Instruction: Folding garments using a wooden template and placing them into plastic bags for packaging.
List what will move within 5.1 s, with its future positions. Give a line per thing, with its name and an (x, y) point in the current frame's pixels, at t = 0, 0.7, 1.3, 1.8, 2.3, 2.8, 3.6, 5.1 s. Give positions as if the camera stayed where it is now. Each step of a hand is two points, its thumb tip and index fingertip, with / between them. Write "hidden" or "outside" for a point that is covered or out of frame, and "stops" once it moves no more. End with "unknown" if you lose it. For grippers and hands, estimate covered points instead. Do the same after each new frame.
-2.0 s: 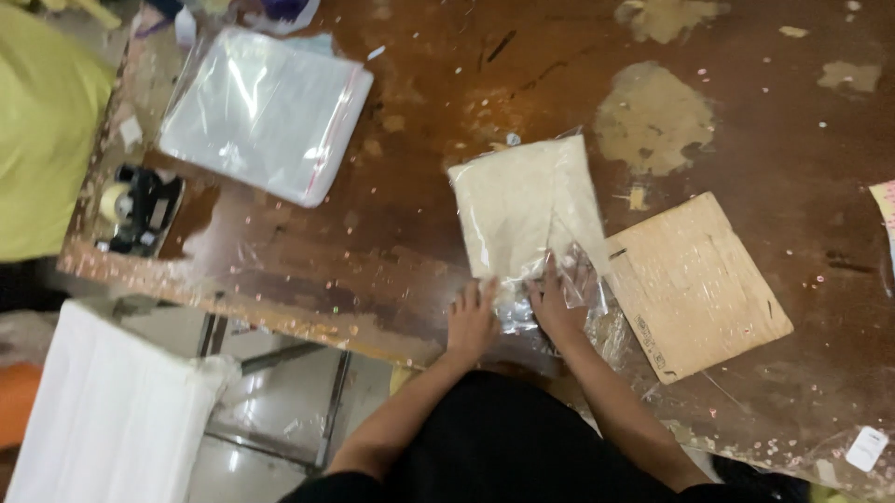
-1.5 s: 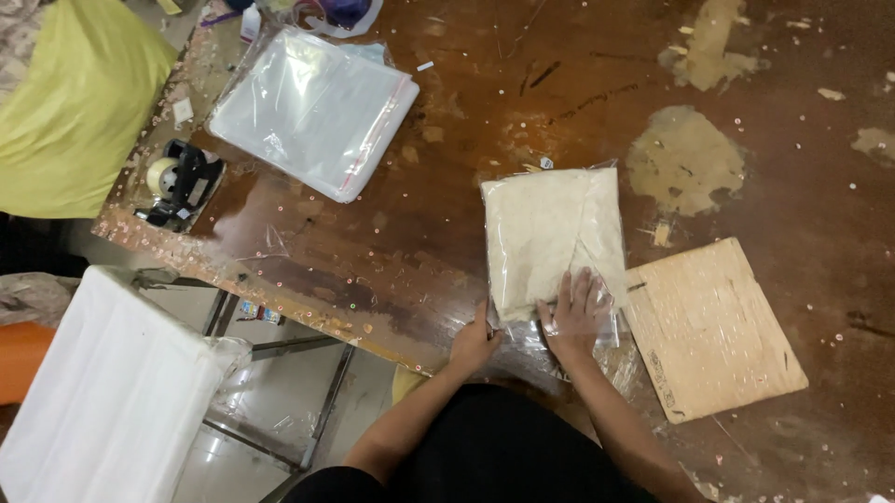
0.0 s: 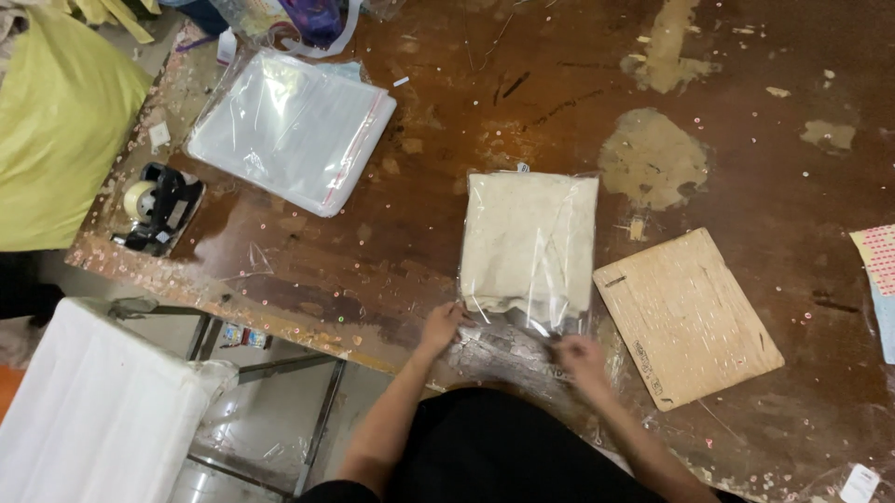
left hand: (465, 311)/(471, 316) (442, 308)/(455, 282) (461, 334)/(462, 333) (456, 323)/(461, 321) (453, 307)/(454, 301) (456, 297)/(453, 297) (583, 340)/(588, 323) (518, 262)/(515, 239)
right hand: (562, 355)/(559, 351) (639, 329)/(643, 318) (573, 346)/(577, 344) (576, 347)/(579, 346) (586, 329)/(582, 327) (583, 299)/(587, 315) (517, 330)/(524, 319) (523, 276)/(524, 250)

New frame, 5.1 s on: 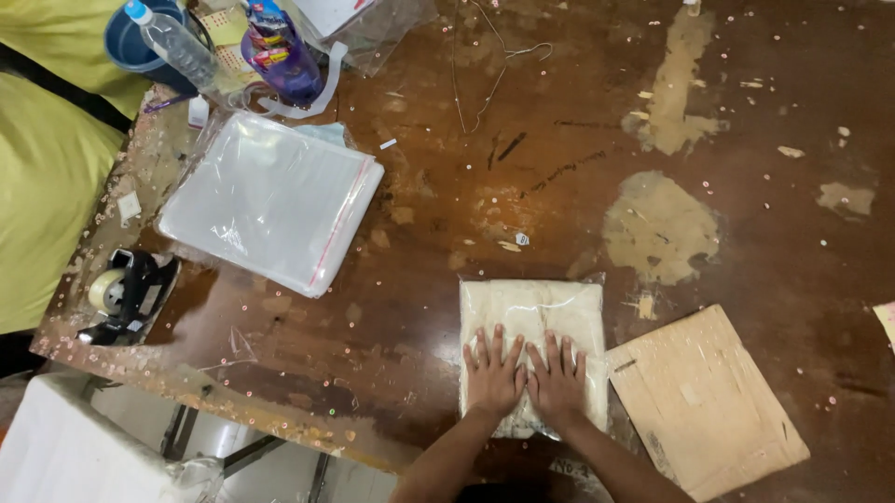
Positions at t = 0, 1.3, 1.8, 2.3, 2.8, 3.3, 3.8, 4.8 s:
folded cream garment in clear plastic bag: (533, 352) (656, 135) hidden hidden hidden hidden hidden hidden
left hand: (525, 366)/(520, 334) (509, 368)/(517, 342) (517, 438)/(534, 413) outside outside outside outside outside
right hand: (530, 372)/(529, 342) (555, 283)/(565, 265) (522, 440)/(539, 405) outside outside outside outside outside

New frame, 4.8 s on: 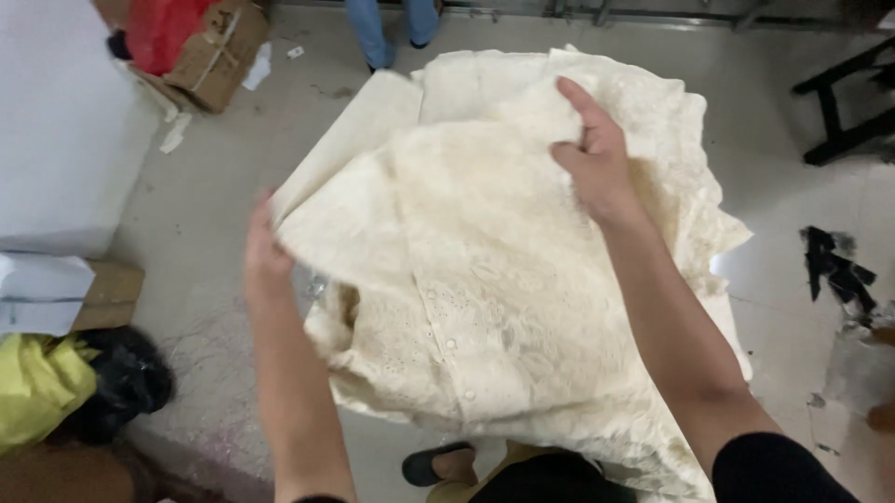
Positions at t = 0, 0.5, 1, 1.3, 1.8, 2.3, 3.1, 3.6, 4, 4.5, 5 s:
cream lace blouse: (461, 258) outside outside outside outside outside outside outside outside stops
left hand: (271, 199)/(281, 195) outside unknown
right hand: (557, 148)/(561, 86) outside outside outside unknown

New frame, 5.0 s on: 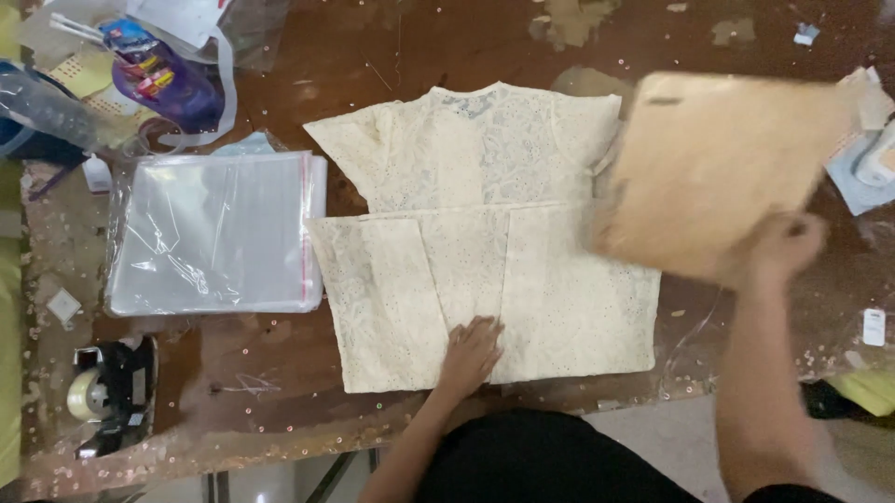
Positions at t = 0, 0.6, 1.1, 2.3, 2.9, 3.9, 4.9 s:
cream lace blouse: (482, 240) (482, 240) (482, 240) (513, 246) (513, 239) (539, 239) (543, 240)
wooden folding template board: (720, 179) (481, 210) (470, 134) (482, 129) stops
left hand: (497, 347)/(500, 323) (426, 256)/(414, 240) (423, 180)/(411, 162) (421, 374)/(424, 355) (388, 335)/(356, 319) (500, 368)/(498, 353) (480, 378)/(485, 351)
right hand: (770, 222)/(787, 215) (526, 225)/(544, 218) (491, 170)/(503, 144) (418, 262)/(418, 252) (407, 223)/(417, 208) (486, 312)/(493, 303) (465, 241)/(467, 223)

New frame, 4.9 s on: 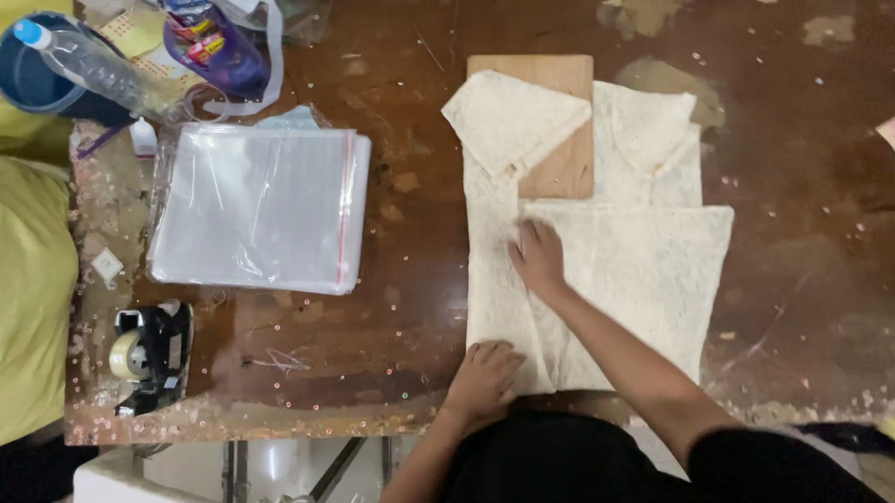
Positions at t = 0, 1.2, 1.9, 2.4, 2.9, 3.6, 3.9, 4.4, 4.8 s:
cream lace blouse: (587, 240) (592, 255) (588, 265) (578, 246) (564, 236) (556, 233) (560, 231) (538, 234) (519, 243)
left hand: (514, 381)/(521, 353) (531, 396)/(528, 357) (533, 390)/(525, 356) (679, 354)/(704, 349) (557, 364)/(564, 361) (542, 360)/(552, 347) (600, 351)/(580, 330) (561, 367)/(552, 365) (511, 372)/(505, 367)
right hand: (512, 238)/(515, 219) (720, 254)/(708, 252) (535, 384)/(521, 358) (726, 248)/(741, 241) (540, 235)/(549, 213) (547, 232)/(551, 221) (641, 209)/(644, 202) (603, 133)/(631, 120) (504, 263)/(504, 242)

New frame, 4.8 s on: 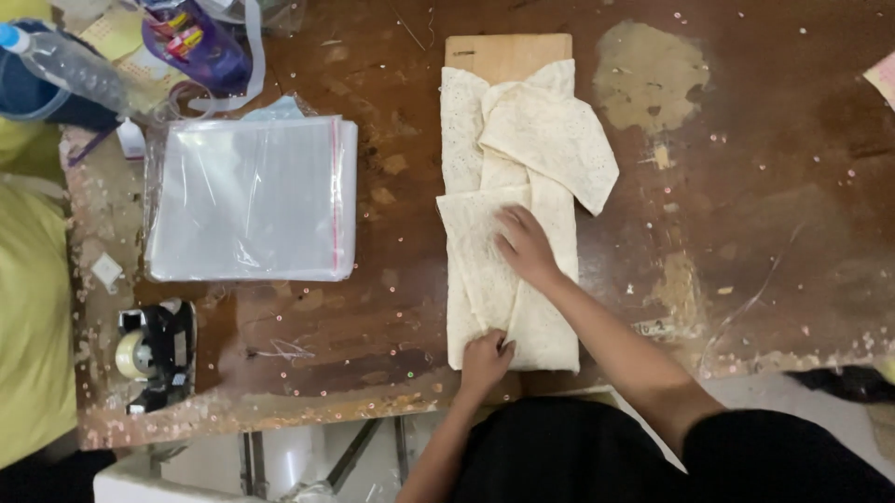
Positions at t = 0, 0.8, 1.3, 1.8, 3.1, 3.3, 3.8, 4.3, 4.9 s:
cream lace blouse: (512, 217) (513, 210) (511, 208) (521, 204) (524, 215) (521, 222) (519, 210) (502, 126) (502, 135)
left hand: (513, 344)/(507, 340) (577, 215)/(585, 181) (366, 165)/(362, 178) (569, 139)/(561, 109) (516, 238)/(522, 225) (482, 261)/(503, 248) (469, 266)/(496, 246) (434, 141)/(447, 149) (455, 116)/(438, 115)
right hand: (498, 235)/(496, 214) (504, 336)/(505, 306) (506, 331)/(505, 301) (507, 330)/(507, 300) (529, 335)/(524, 309) (593, 318)/(582, 297) (584, 279)/(554, 268) (557, 113)/(559, 118) (539, 118)/(562, 120)

